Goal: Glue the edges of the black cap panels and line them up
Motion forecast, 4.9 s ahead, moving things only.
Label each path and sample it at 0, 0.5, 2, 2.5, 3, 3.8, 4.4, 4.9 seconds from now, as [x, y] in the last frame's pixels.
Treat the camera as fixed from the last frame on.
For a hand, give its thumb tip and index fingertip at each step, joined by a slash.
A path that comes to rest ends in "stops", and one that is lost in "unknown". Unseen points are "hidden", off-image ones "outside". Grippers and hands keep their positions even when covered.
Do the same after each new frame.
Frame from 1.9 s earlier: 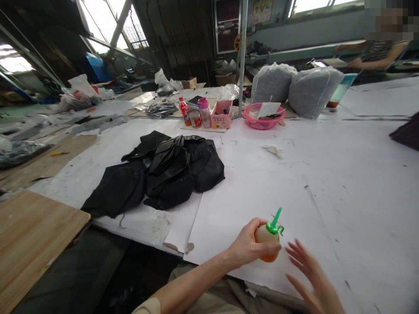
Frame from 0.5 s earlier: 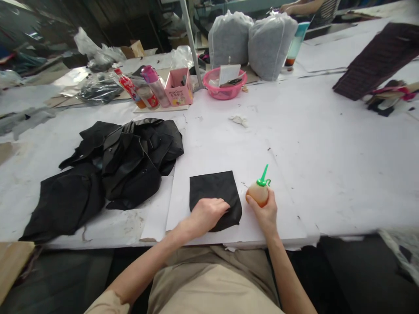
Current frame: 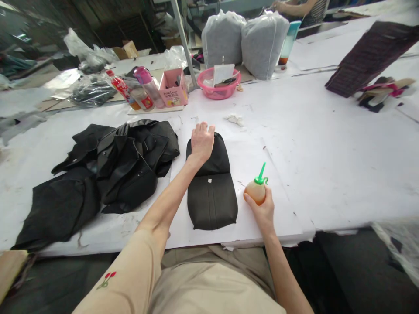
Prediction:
glue squeeze bottle with green nozzle: [255, 191] [252, 193] [265, 195] [259, 179] [252, 175] [250, 173] stops
black leather cap panel with white sticker: [211, 185] [211, 186] [210, 193] stops
left hand: [213, 134]/[214, 131] [218, 180]/[217, 171] [226, 178]/[224, 172] stops
right hand: [246, 193]/[258, 185] [242, 195]/[254, 186] [258, 199]/[265, 188] [254, 182]/[265, 171] [248, 180]/[259, 164] [246, 177]/[253, 163] [246, 176]/[258, 161] [246, 174]/[258, 163]

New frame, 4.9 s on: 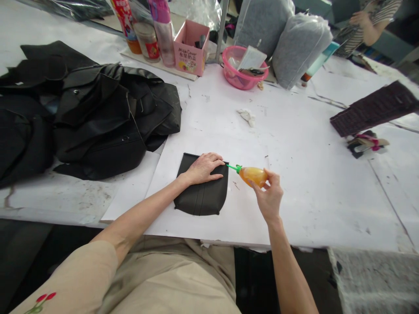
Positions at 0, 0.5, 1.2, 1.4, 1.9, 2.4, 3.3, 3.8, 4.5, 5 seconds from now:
glue squeeze bottle with green nozzle: [253, 176] [253, 176] [254, 185] [253, 189] [254, 194] [255, 206] [254, 218] [251, 228] [248, 233] [251, 233]
left hand: [221, 175]/[224, 167] [221, 175]/[224, 167] [221, 175]/[223, 166] [221, 176]/[223, 166] [221, 176]/[223, 167] [220, 175]/[223, 166] [216, 212]/[218, 205] [214, 208]/[213, 207] stops
right hand: [250, 179]/[262, 171] [250, 179]/[262, 171] [252, 189]/[264, 180] [251, 193]/[264, 184] [252, 199]/[264, 190] [252, 211]/[266, 201] [252, 225]/[266, 213] [250, 235]/[263, 222] [246, 240]/[260, 228] [251, 240]/[264, 228]

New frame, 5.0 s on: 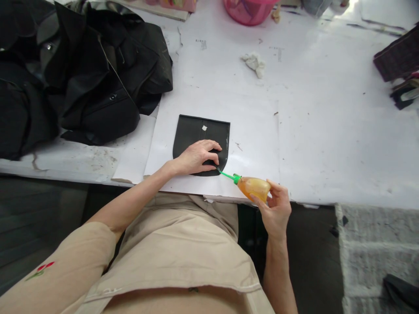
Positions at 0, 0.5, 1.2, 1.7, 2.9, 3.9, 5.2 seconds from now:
glue squeeze bottle with green nozzle: [253, 188] [261, 188] [254, 189] [251, 191] [246, 196] [232, 198] [229, 198]
left hand: [216, 166]/[215, 165] [227, 160]/[224, 157] [225, 159]/[224, 156] [226, 158]/[224, 155] [213, 167]/[219, 157] [202, 167]/[209, 159] [203, 166]/[210, 158]
right hand: [252, 194]/[267, 184] [256, 194]/[275, 187] [251, 196]/[268, 191] [248, 196]/[265, 191] [241, 203]/[259, 196] [229, 205]/[246, 196] [226, 205]/[242, 193]

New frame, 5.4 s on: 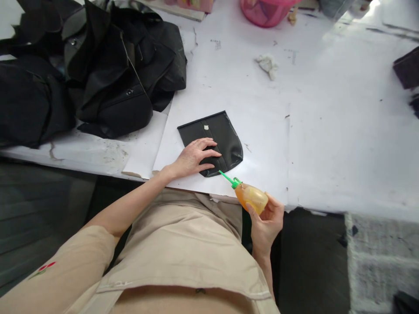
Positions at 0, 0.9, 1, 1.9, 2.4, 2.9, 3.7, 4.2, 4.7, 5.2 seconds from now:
glue squeeze bottle with green nozzle: [250, 197] [278, 202] [276, 201] [258, 199] [259, 202] [261, 202] [254, 202] [248, 201] [241, 199] [232, 195]
black leather cap panel with white sticker: [211, 144] [214, 142] [216, 143] [217, 143] stops
left hand: [214, 164]/[219, 156] [228, 159]/[226, 147] [230, 163]/[229, 147] [230, 164]/[230, 148] [231, 165]/[230, 148] [230, 165]/[229, 148] [231, 164]/[230, 147] [229, 162]/[229, 147] [208, 149]/[209, 144] [193, 150]/[188, 148]
right hand: [248, 202]/[266, 195] [283, 205]/[282, 198] [278, 205]/[288, 202] [251, 205]/[272, 203] [252, 207]/[273, 207] [254, 207]/[275, 207] [248, 207]/[269, 205] [241, 207]/[263, 204] [235, 206]/[255, 200] [226, 203]/[245, 195]

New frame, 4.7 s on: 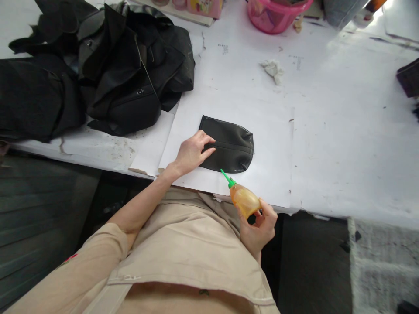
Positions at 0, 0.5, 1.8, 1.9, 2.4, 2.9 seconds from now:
glue squeeze bottle with green nozzle: [244, 200] [235, 195] [218, 179] [226, 181] [293, 174] [302, 174]
left hand: [213, 149]/[214, 144] [198, 150]/[193, 148] [195, 148]/[192, 151] [195, 148]/[192, 151] [197, 145]/[191, 149] [206, 146]/[210, 140]
right hand: [238, 206]/[258, 201] [230, 203]/[248, 196] [216, 185]/[230, 175] [227, 183]/[236, 176] [301, 177]/[292, 169] [308, 176]/[307, 176]

